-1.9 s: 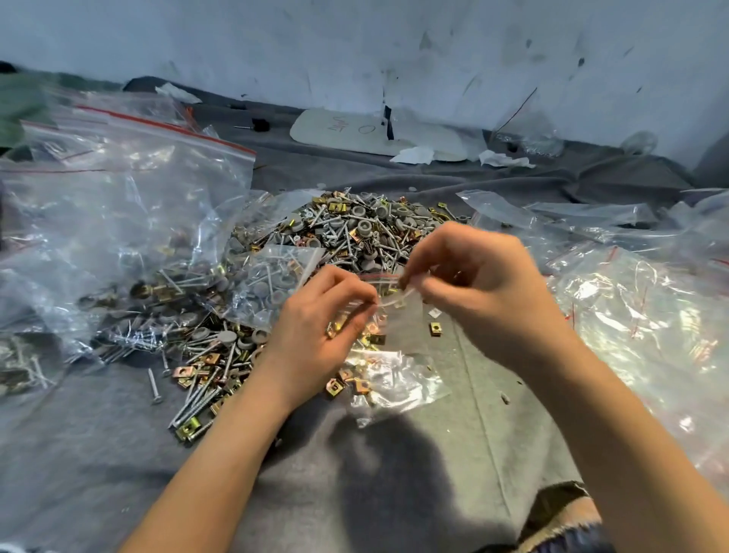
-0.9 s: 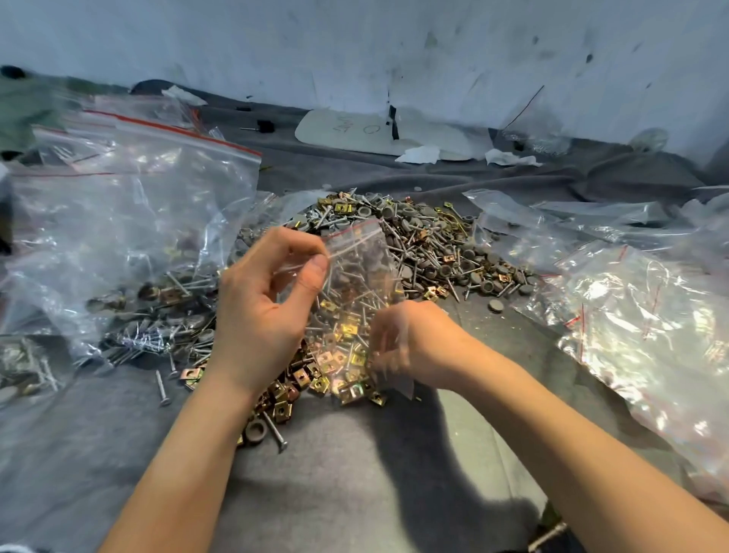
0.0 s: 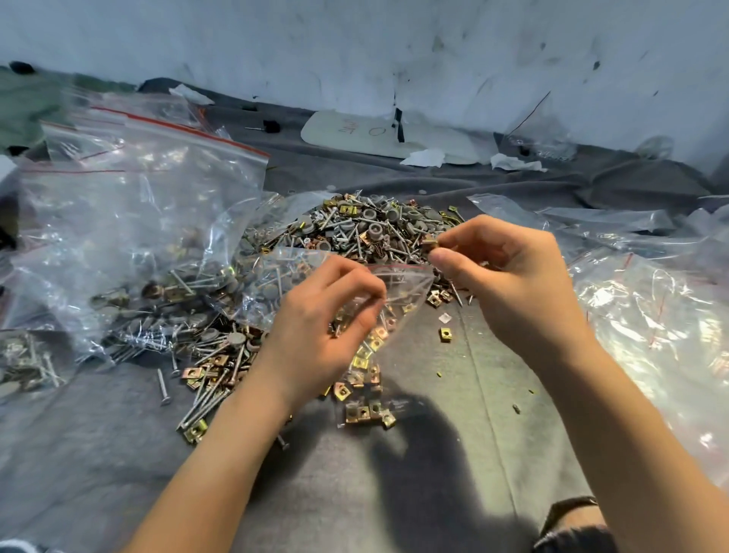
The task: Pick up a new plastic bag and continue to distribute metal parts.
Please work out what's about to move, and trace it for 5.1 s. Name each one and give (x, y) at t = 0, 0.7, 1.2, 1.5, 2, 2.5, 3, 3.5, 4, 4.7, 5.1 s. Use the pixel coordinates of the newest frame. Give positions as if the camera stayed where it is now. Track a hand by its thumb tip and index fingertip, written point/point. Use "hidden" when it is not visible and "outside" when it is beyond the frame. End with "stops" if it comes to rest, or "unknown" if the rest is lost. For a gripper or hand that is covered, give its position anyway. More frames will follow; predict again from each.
small clear zip bag: (378, 340) (378, 340) (380, 328) (360, 333) (357, 337) (376, 341) (367, 318) (362, 322) (373, 340) (365, 323) (367, 322)
left hand: (380, 300)/(381, 297) (387, 303)/(386, 296) (360, 278)/(364, 279) (345, 277)/(350, 281) (345, 278)/(349, 286) (373, 306)/(381, 302) (334, 276)/(349, 267) (331, 274)/(343, 269) (378, 308)/(389, 295) (340, 275)/(354, 269) (339, 276)/(352, 269)
right hand: (424, 255)/(434, 253) (423, 250)/(424, 246) (423, 294)/(411, 296) (386, 341)/(367, 341) (375, 343)/(361, 340) (399, 256)/(401, 246) (391, 318)/(402, 321) (400, 320)/(407, 323) (396, 277)/(392, 269) (364, 347)/(373, 349) (411, 276)/(401, 263)

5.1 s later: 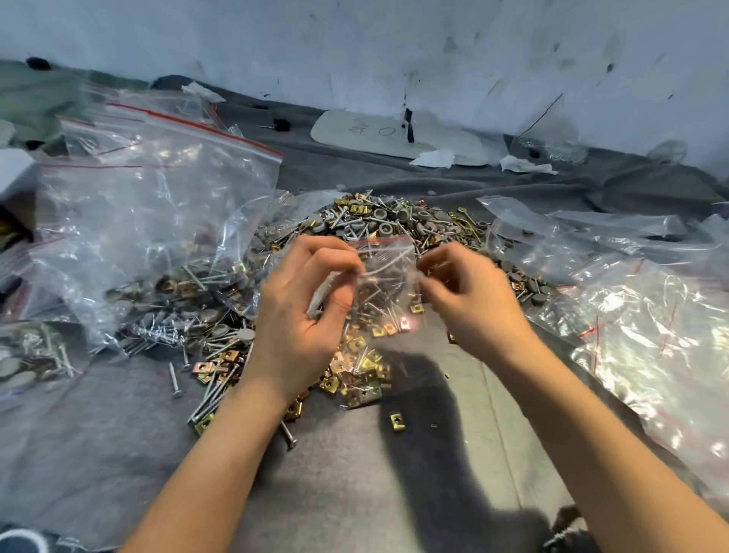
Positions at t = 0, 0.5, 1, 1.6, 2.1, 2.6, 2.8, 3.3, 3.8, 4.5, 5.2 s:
small clear zip bag: (378, 322) (388, 331) (387, 340) (389, 337) (393, 334) (385, 321) (381, 320) (369, 325) (365, 330) (370, 333) (372, 327)
left hand: (350, 275)/(364, 268) (378, 298)/(388, 286) (381, 293)/(383, 289) (390, 300)/(398, 291) (377, 292)/(391, 283) (363, 275)/(376, 269) (359, 272)/(372, 264) (353, 271)/(367, 263) (353, 272)/(362, 269) (368, 283)/(381, 274) (362, 276)/(374, 269)
right hand: (421, 276)/(411, 263) (461, 227)/(430, 196) (401, 289)/(366, 261) (409, 264)/(413, 251) (387, 265)/(395, 259) (437, 257)/(431, 260) (397, 315)/(400, 319) (366, 318)/(382, 319) (362, 330)/(367, 328) (386, 237)/(389, 222) (439, 205)/(424, 223)

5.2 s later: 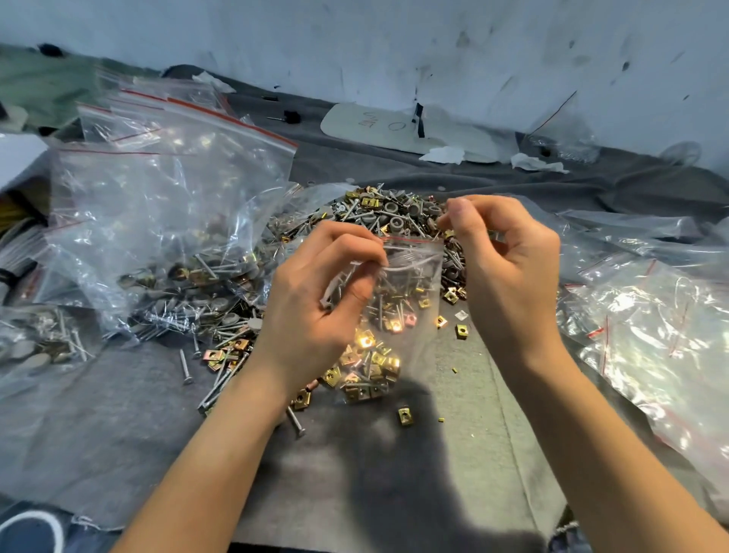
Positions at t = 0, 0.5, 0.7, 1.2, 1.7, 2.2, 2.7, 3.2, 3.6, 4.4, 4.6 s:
left hand: (376, 267)/(388, 261) (361, 257)/(373, 250) (361, 259)/(373, 255) (374, 270)/(383, 264) (375, 267)/(386, 265) (368, 264)/(379, 262) (367, 266)/(379, 264) (368, 264)/(375, 265) (368, 264)/(376, 263) (375, 270)/(384, 265) (374, 268)/(386, 264)
right hand: (455, 198)/(438, 217) (370, 312)/(372, 294) (376, 310)/(372, 295) (455, 194)/(475, 194) (451, 212)/(446, 218) (404, 298)/(407, 305) (397, 301)/(398, 300) (380, 289)/(388, 283) (415, 268)/(419, 261) (400, 236)/(411, 224) (418, 219)/(425, 215)

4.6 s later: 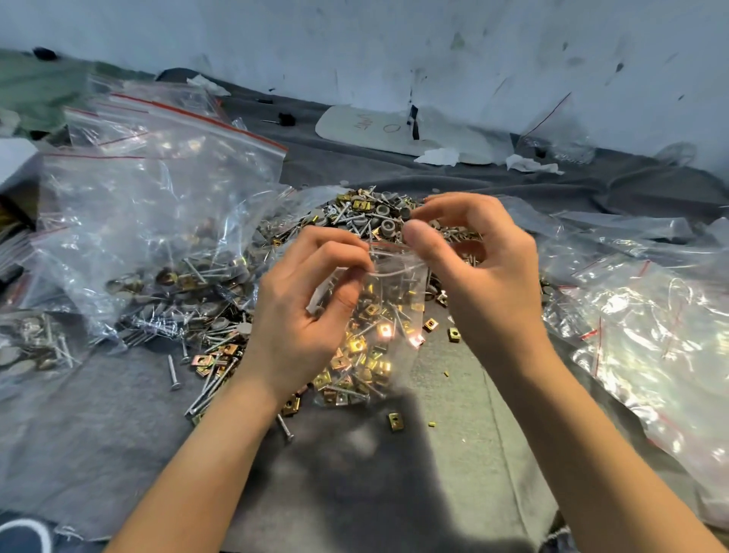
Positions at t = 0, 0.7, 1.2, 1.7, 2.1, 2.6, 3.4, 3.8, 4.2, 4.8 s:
small clear zip bag: (370, 325) (363, 322) (374, 326) (371, 322) (371, 322) (383, 300) (410, 316) (408, 312) (403, 307) (375, 285)
gray round cap: hidden hidden hidden hidden hidden (469, 192) (388, 373) (384, 370) (380, 359) (363, 342)
left hand: (361, 272)/(373, 267) (352, 266)/(362, 265) (368, 277)/(377, 273) (360, 271)/(371, 267) (358, 274)/(370, 270) (363, 252)/(375, 251) (396, 266)/(409, 265) (400, 269)/(412, 267) (390, 264)/(404, 265) (342, 243)/(360, 237)
right hand: (405, 222)/(412, 218) (405, 278)/(401, 279) (432, 218)/(430, 212) (460, 284)/(461, 270) (456, 286)/(460, 277) (465, 195)/(486, 184) (507, 304)/(507, 300) (476, 241)/(488, 236) (490, 202)/(486, 214) (424, 283)/(417, 268)

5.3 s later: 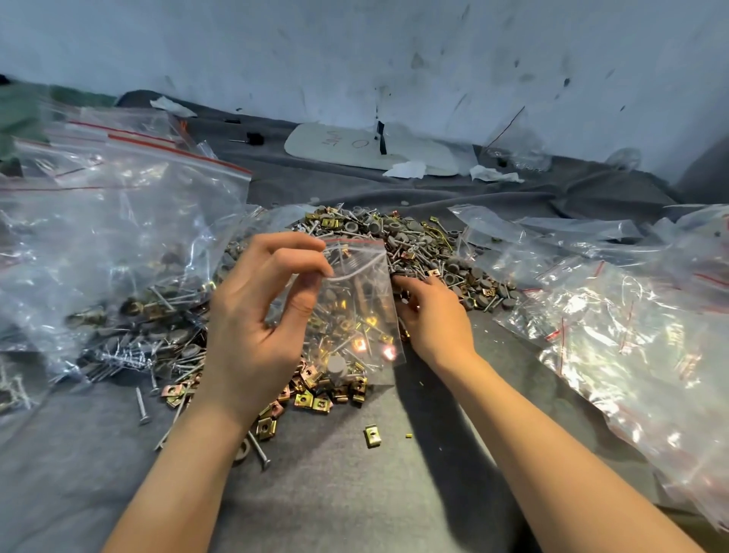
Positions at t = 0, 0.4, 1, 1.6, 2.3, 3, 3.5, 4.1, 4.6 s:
left hand: (316, 270)/(333, 262) (312, 269)/(329, 261) (317, 270)/(333, 262) (317, 272)/(334, 268) (337, 280)/(350, 282) (324, 277)/(339, 276) (337, 283)/(349, 284) (323, 277)/(337, 278) (320, 277)/(334, 278)
right hand: (396, 295)/(390, 274) (392, 295)/(393, 280) (389, 298)/(389, 289) (402, 274)/(395, 271) (421, 240)/(404, 227) (402, 300)/(404, 292) (386, 226)/(388, 232) (381, 295)/(375, 290) (393, 265)/(399, 263)

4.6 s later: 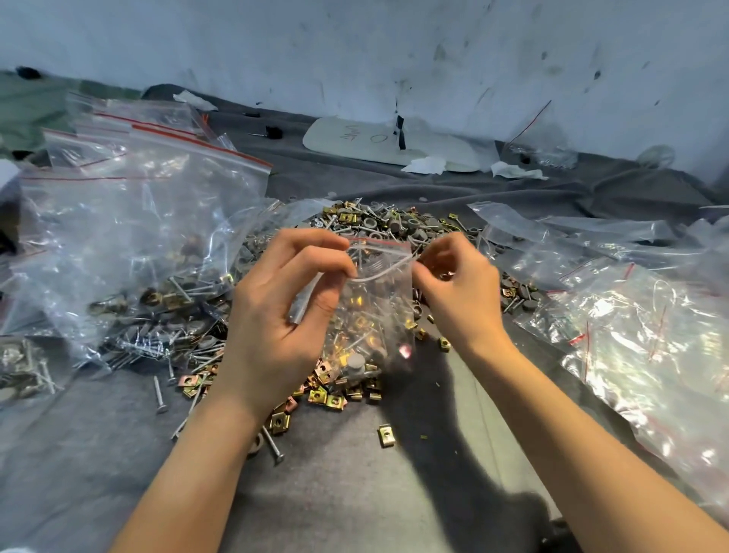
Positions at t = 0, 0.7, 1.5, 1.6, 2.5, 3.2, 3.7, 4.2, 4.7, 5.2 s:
small clear zip bag: (362, 310) (367, 312) (338, 305) (346, 309) (359, 320) (367, 319) (370, 322) (379, 329) stops
left hand: (338, 272)/(352, 273) (341, 271)/(357, 272) (305, 259)/(320, 265) (319, 265)/(335, 268) (338, 261)/(331, 225) (336, 271)/(317, 198) (350, 276)/(333, 207) (368, 279)/(336, 193) (379, 279)/(331, 182) (376, 283)/(383, 275)
right hand: (411, 262)/(418, 260) (418, 252)/(408, 253) (392, 262)/(388, 259) (413, 220)/(398, 226) (403, 274)/(405, 284) (413, 269)/(416, 279) (394, 282)/(400, 280) (382, 281)/(387, 276) (384, 289)/(392, 284) (389, 297)/(392, 286)

